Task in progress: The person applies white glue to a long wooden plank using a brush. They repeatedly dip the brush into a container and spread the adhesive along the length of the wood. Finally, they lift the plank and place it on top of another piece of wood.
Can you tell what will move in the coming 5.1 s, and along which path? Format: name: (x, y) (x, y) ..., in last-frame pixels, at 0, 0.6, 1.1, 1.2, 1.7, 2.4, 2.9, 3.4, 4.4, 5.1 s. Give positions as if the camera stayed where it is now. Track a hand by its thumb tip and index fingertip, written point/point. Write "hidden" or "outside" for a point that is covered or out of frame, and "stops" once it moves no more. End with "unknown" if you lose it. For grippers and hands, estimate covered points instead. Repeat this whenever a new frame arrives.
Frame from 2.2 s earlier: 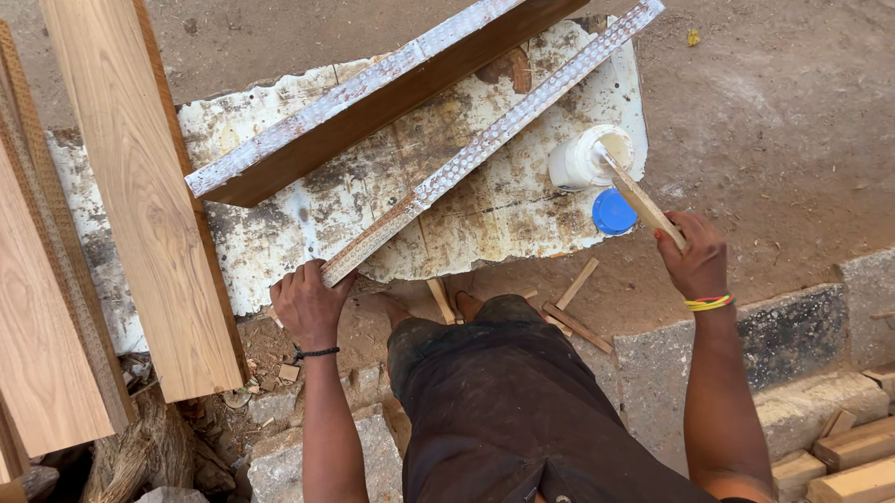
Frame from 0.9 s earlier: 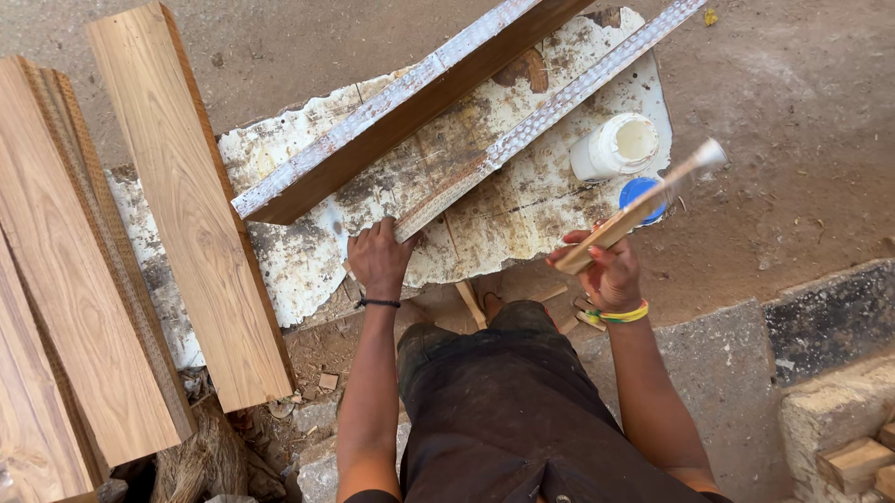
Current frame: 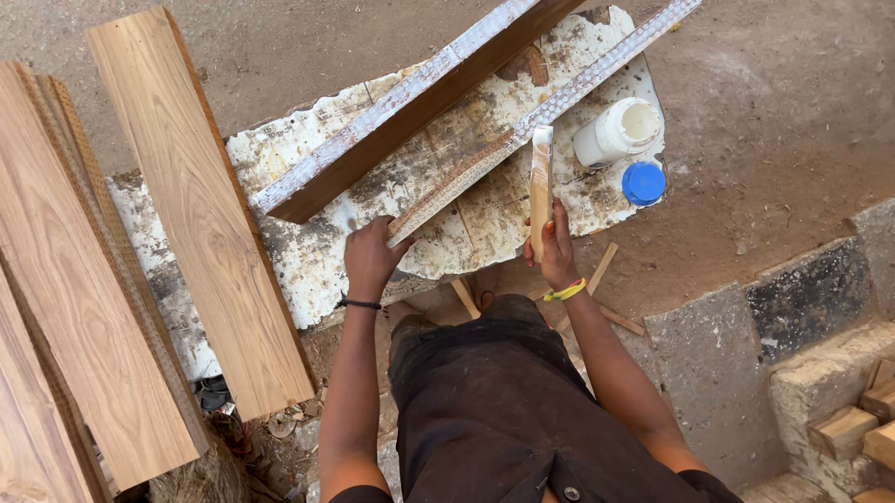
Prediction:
wooden glue spreader stick: (540, 193) (521, 185) (513, 190) (511, 195) (536, 175) (511, 178) (544, 148) (522, 175) (532, 188) (566, 161)
right hand: (549, 223)/(552, 194) (522, 222)/(532, 193) (516, 243)/(519, 207) (513, 246)/(515, 209) (550, 206)/(549, 184) (533, 207)/(531, 185) (560, 183)/(557, 162) (530, 217)/(533, 189) (543, 226)/(547, 202) (571, 194)/(577, 172)

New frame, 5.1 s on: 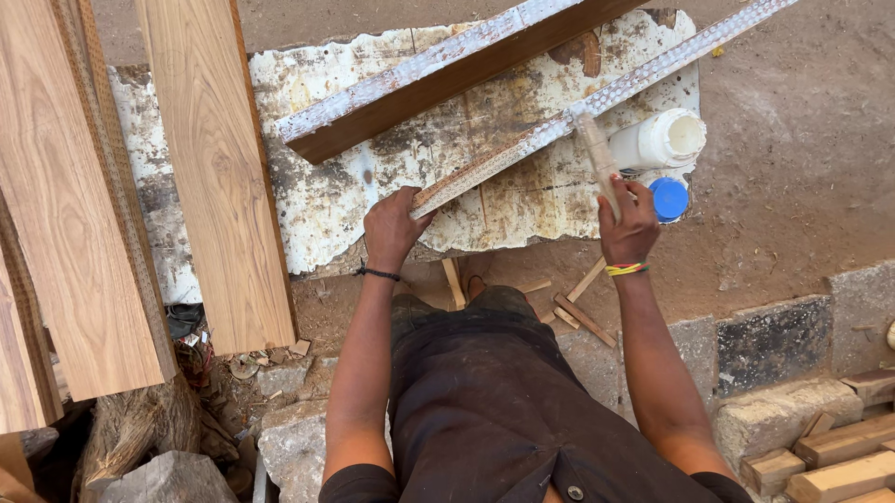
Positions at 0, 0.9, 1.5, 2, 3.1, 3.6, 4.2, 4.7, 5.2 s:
long wooden plank with dimpled edge: (601, 101) (604, 94) (599, 96) (601, 94) (599, 95) (599, 100) (588, 106) (575, 114) (571, 114)
wooden glue spreader stick: (601, 165) (580, 118) (546, 159) (574, 146) (584, 160) (611, 165) (610, 154) (601, 177) (556, 203)
right hand: (598, 199)/(611, 178) (589, 158)/(598, 131) (560, 198)/(567, 174) (579, 186)/(589, 160) (583, 198)/(595, 175) (606, 202)/(623, 180) (614, 190)/(626, 167) (604, 207)/(602, 194) (566, 233)/(561, 219)

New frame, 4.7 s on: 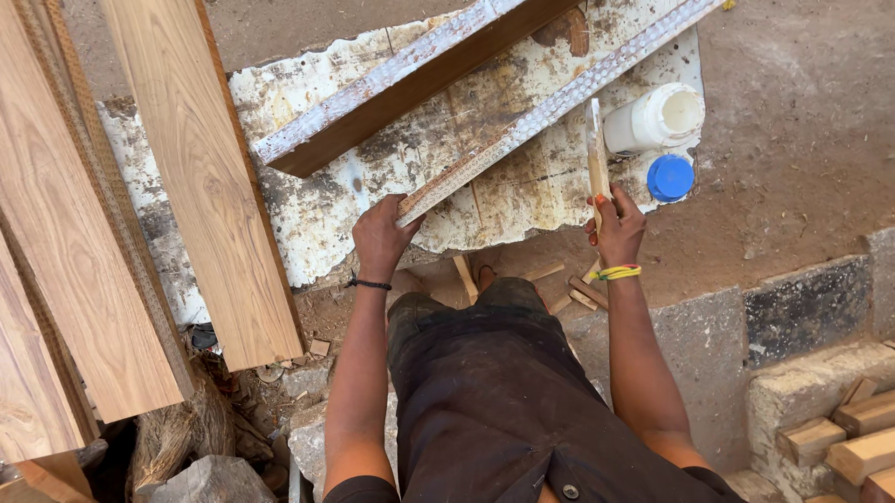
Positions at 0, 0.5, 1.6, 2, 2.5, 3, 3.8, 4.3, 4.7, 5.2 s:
long wooden plank with dimpled edge: (565, 101) (560, 101) (588, 90) (610, 73) (584, 80) (573, 86) (560, 99) (568, 106) (562, 100) (590, 89)
wooden glue spreader stick: (597, 165) (551, 197) (700, 128) (704, 131) (709, 136) (733, 155) (677, 182) (644, 183) (610, 204) (569, 184)
white plastic glue jar: (653, 119) (653, 119) (653, 119) (656, 133) (672, 138) (668, 127) stops
left hand: (425, 217)/(399, 204) (426, 218)/(400, 204) (423, 230)/(396, 215) (441, 222)/(416, 210) (442, 222)/(417, 207) (434, 221)/(408, 206) (432, 225)/(405, 211) (443, 220)/(421, 201) (447, 219)/(426, 196) (459, 214)/(442, 189)
right hand: (602, 197)/(599, 182) (562, 228)/(556, 213) (724, 144)/(720, 142) (679, 118)/(683, 117) (736, 144)/(738, 139) (748, 173)/(758, 162) (693, 198)/(680, 194) (645, 224)/(644, 205) (611, 236)/(603, 215) (581, 221)/(573, 197)

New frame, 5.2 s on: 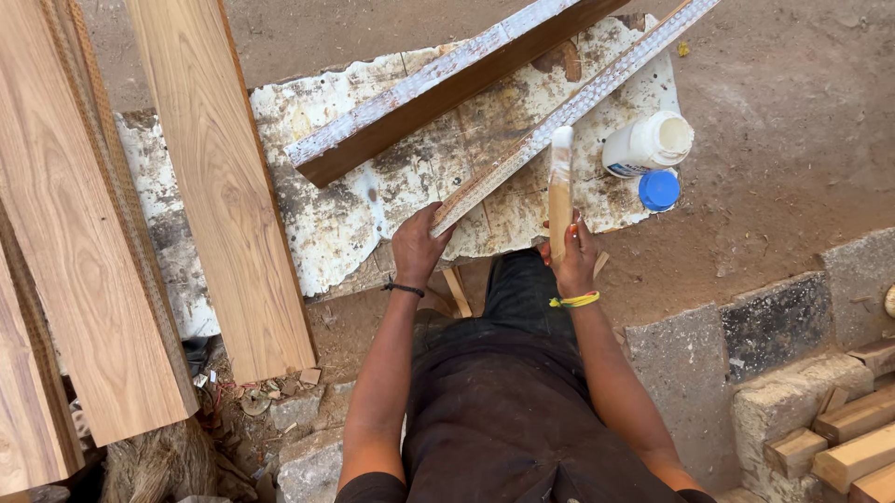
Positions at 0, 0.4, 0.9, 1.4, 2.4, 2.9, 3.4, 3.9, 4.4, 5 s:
wooden glue spreader stick: (561, 193) (564, 182) (536, 190) (520, 205) (517, 221) (558, 223) (582, 171) (570, 168) (504, 234) (560, 174)
right hand: (575, 225)/(564, 205) (566, 219)/(569, 197) (538, 228)/(548, 201) (524, 250)/(528, 221) (541, 247)/(528, 250) (574, 245)/(572, 254) (598, 203)/(609, 204) (589, 206)/(592, 194) (532, 259)/(528, 241) (574, 209)/(571, 191)

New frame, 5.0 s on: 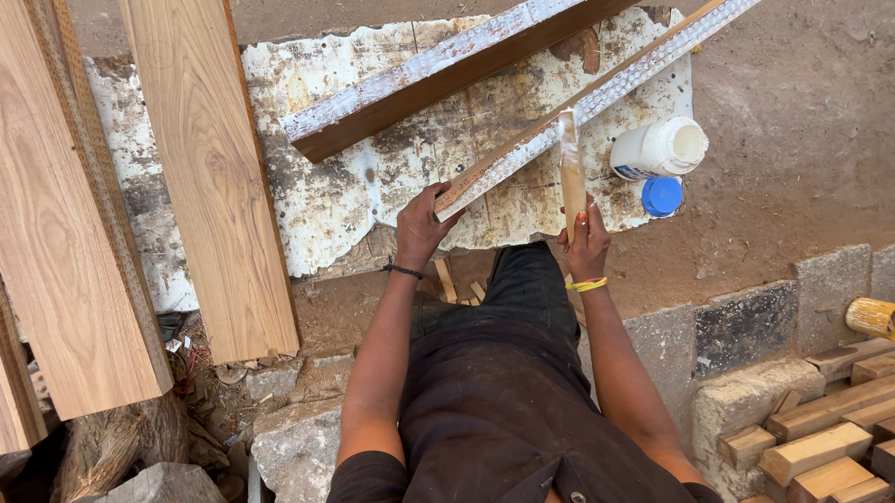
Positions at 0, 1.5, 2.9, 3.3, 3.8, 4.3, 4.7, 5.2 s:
wooden glue spreader stick: (572, 173) (595, 163) (530, 212) (596, 165) (560, 187) (556, 178) (604, 127) (547, 199)
right hand: (582, 211)/(580, 192) (597, 203)/(606, 180) (547, 248)/(551, 229) (601, 211)/(610, 188) (568, 230)/(575, 205) (570, 218)/(574, 197) (611, 165)/(620, 138) (555, 241)/(561, 218)

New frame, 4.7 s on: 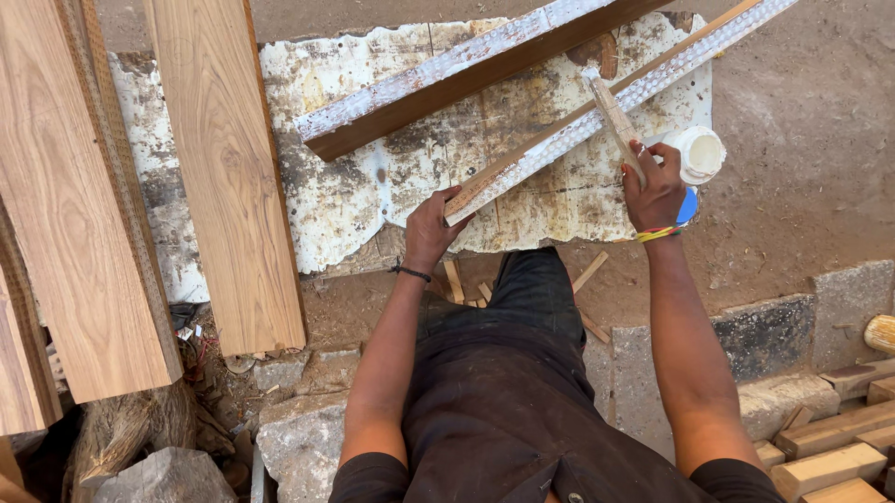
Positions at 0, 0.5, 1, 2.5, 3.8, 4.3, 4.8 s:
long wooden plank with dimpled edge: (621, 101) (604, 111) (602, 111) (602, 111) (613, 95) (615, 98) (598, 116)
wooden glue spreader stick: (618, 126) (557, 198) (609, 124) (522, 217) (641, 103) (557, 205) (764, 187)
left hand: (472, 214)/(453, 191) (470, 216)/(451, 194) (471, 216)/(452, 195) (469, 218)/(449, 195) (452, 219)/(462, 201) (453, 221)/(461, 207) (473, 224)/(457, 198)
right hand: (625, 165)/(634, 137) (564, 242)/(571, 218) (614, 172)/(626, 147) (544, 257)/(547, 233) (671, 118)/(684, 103) (596, 221)/(598, 203) (786, 230)/(791, 215)

